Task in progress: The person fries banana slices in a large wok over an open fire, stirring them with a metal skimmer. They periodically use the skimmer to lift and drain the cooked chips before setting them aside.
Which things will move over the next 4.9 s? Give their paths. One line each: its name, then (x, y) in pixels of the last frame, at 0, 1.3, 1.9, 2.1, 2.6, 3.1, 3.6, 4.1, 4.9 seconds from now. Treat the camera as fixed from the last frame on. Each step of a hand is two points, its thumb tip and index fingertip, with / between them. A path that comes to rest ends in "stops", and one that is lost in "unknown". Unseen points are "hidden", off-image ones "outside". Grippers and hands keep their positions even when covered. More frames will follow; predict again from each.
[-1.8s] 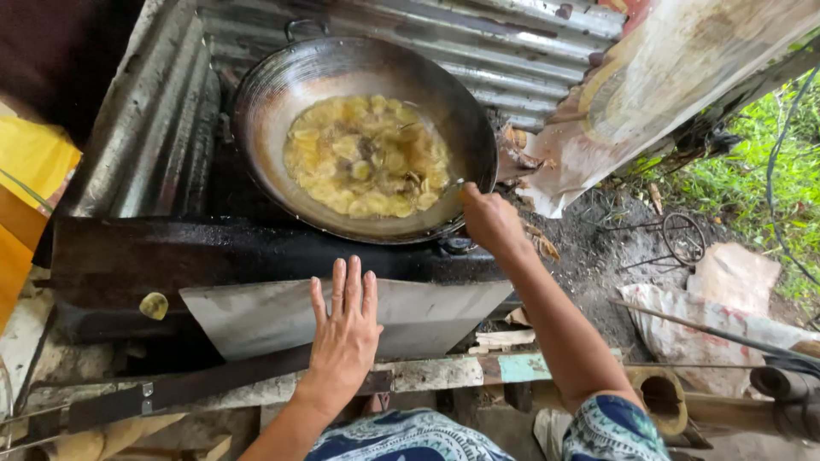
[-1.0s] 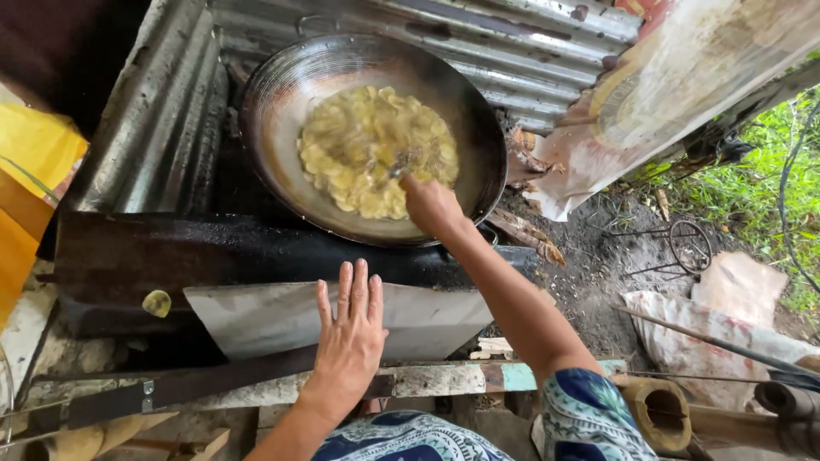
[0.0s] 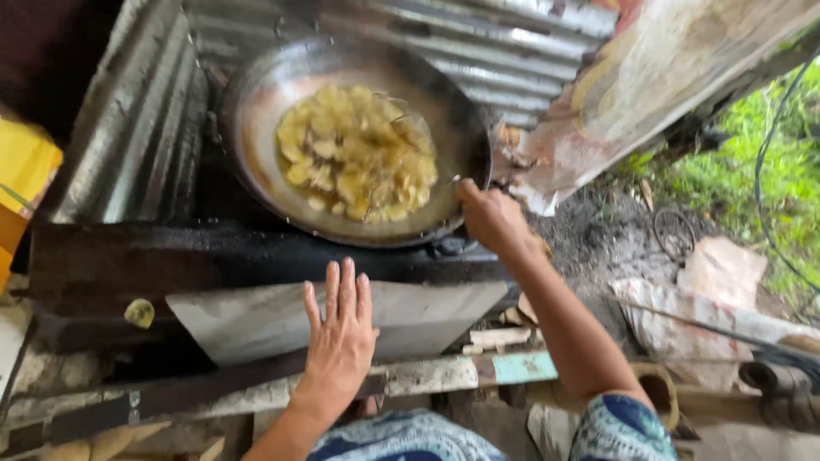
metal wire skimmer with yellow handle: (429, 154) (423, 138) (456, 178) (429, 174) (414, 139) (419, 154) (407, 182) (391, 186) (420, 144)
right hand: (472, 201)/(464, 197) (443, 152)/(441, 149) (492, 198)/(493, 210) (457, 190)/(466, 203) (443, 174)/(439, 181) (449, 187)/(446, 181) (458, 214)/(451, 204) (431, 204)/(436, 209) (448, 173)/(437, 162)

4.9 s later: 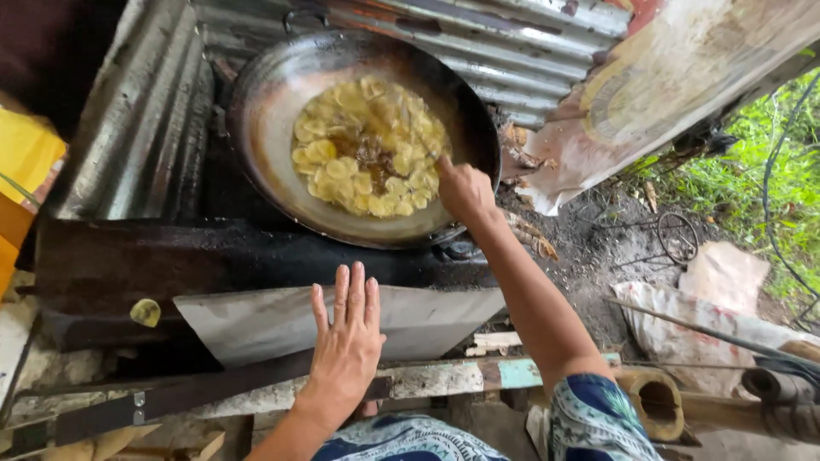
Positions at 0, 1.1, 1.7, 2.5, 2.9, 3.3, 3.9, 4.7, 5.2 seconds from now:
metal wire skimmer with yellow handle: (423, 143) (403, 172) (213, 205) (141, 192) (141, 132) (158, 184) (325, 175) (434, 175) (418, 140)
left hand: (383, 338)/(374, 277) (371, 341)/(372, 277) (188, 245)/(198, 230) (67, 254)/(75, 221) (112, 191)/(103, 163) (96, 233)/(106, 202) (316, 205)/(318, 211) (332, 305)/(322, 289) (318, 327)/(310, 305)
right hand: (451, 173)/(440, 162) (438, 232)/(438, 214) (204, 314)/(188, 266) (309, 429)/(291, 383) (305, 430)/(288, 386) (323, 413)/(306, 371) (322, 189)/(328, 188) (468, 181)/(468, 175) (440, 169)/(440, 168)

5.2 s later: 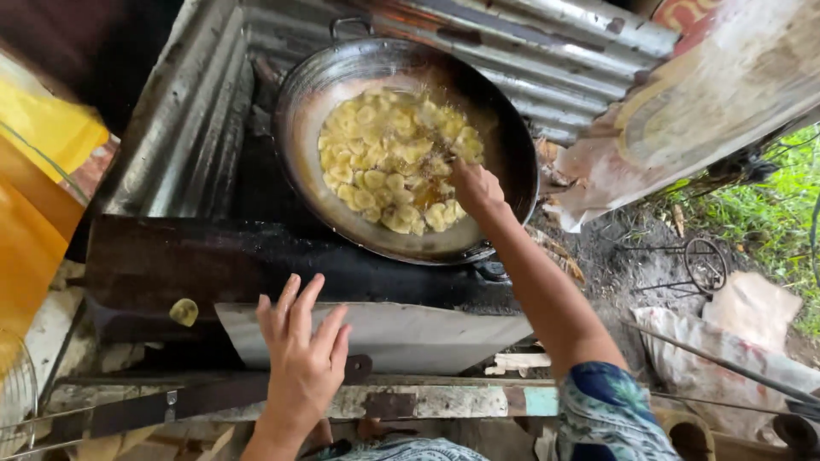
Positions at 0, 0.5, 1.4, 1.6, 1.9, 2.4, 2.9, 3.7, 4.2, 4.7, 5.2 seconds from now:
metal wire skimmer with yellow handle: (442, 149) (467, 154) (442, 143) (442, 140) (426, 155) (423, 150) (424, 146) (405, 164) (443, 131) (440, 160) (432, 164)
left hand: (350, 332)/(344, 310) (326, 318)/(320, 301) (361, 325)/(359, 310) (364, 323)/(362, 306) (356, 315)/(354, 297) (346, 310)/(342, 291) (347, 313)/(344, 292) stops
right hand: (462, 178)/(462, 177) (488, 181)/(496, 194) (456, 188)/(455, 197) (464, 188)/(464, 198) (467, 194)/(466, 192) (464, 199)/(463, 194) (450, 163)/(452, 161) (417, 176)/(417, 185) (463, 173)/(461, 174) (472, 196)/(472, 187) (467, 196)/(466, 186)

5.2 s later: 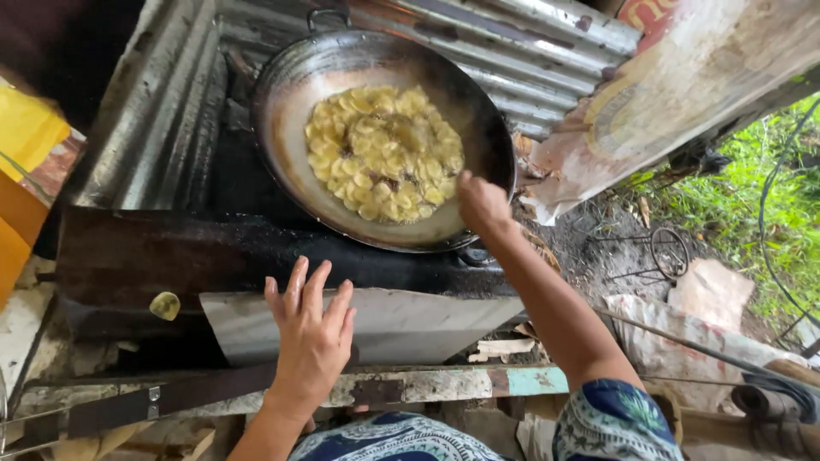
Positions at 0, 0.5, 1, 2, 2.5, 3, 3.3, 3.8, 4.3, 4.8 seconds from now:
metal wire skimmer with yellow handle: (436, 159) (469, 143) (450, 192) (421, 140) (425, 149) (423, 168) (419, 182) (441, 142) (408, 140) (440, 122)
left hand: (354, 310)/(350, 284) (352, 313)/(346, 282) (356, 319)/(346, 281) (357, 322)/(345, 283) (358, 322)/(346, 282) (359, 325)/(348, 283) stops
right hand: (470, 191)/(469, 181) (504, 181)/(503, 186) (464, 203)/(476, 215) (472, 191)/(470, 179) (455, 177)/(454, 162) (476, 207)/(476, 206) (483, 209)/(477, 206) (485, 175)/(490, 182) (452, 168)/(445, 161) (476, 143)/(482, 158)

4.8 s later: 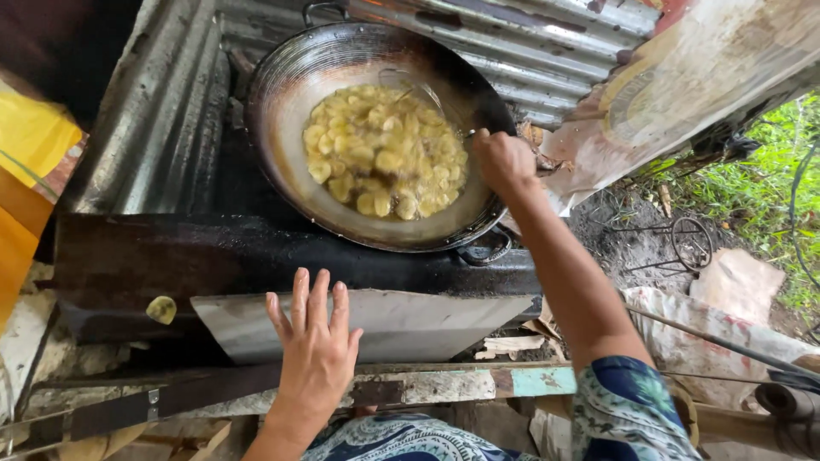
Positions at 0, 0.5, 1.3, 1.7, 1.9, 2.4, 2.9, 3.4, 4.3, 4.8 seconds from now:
metal wire skimmer with yellow handle: (443, 118) (493, 156) (443, 137) (461, 123) (457, 135) (460, 142) (434, 160) (463, 191) (407, 135) (423, 203)
right hand: (481, 138)/(488, 154) (514, 183)/(520, 191) (463, 170)/(463, 189) (489, 167)/(493, 162) (490, 177)/(492, 163) (478, 180)/(475, 159) (478, 206)/(482, 204) (515, 213)/(511, 208) (447, 170)/(448, 167) (470, 240)/(470, 230)

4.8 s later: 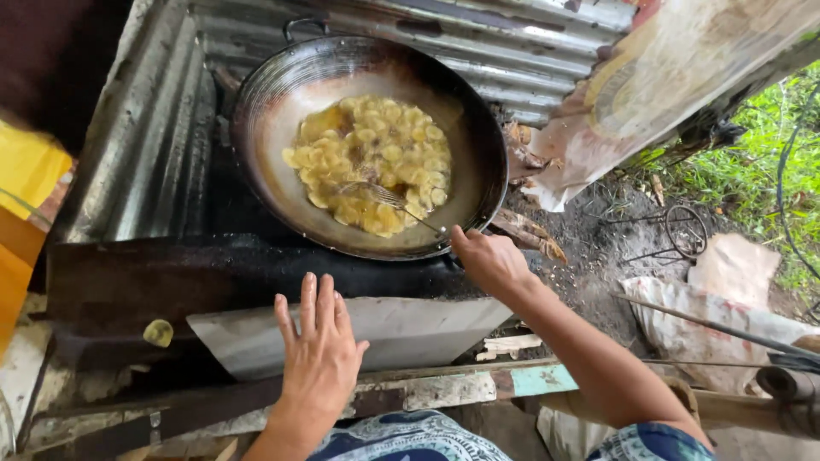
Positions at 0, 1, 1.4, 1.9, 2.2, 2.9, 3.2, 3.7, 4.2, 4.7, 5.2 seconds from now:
metal wire skimmer with yellow handle: (413, 214) (385, 141) (415, 185) (437, 193) (419, 171) (390, 139) (418, 165) (461, 178) (423, 184) (423, 168) (475, 139)
right hand: (461, 246)/(460, 237) (427, 181)/(422, 171) (461, 223)/(459, 216) (486, 217)/(483, 215) (464, 201)/(465, 199) (427, 173)/(429, 171) (465, 200)/(467, 200) (497, 215)/(494, 211) (462, 219)/(461, 212) (462, 193)/(462, 186) (500, 179)/(501, 181)

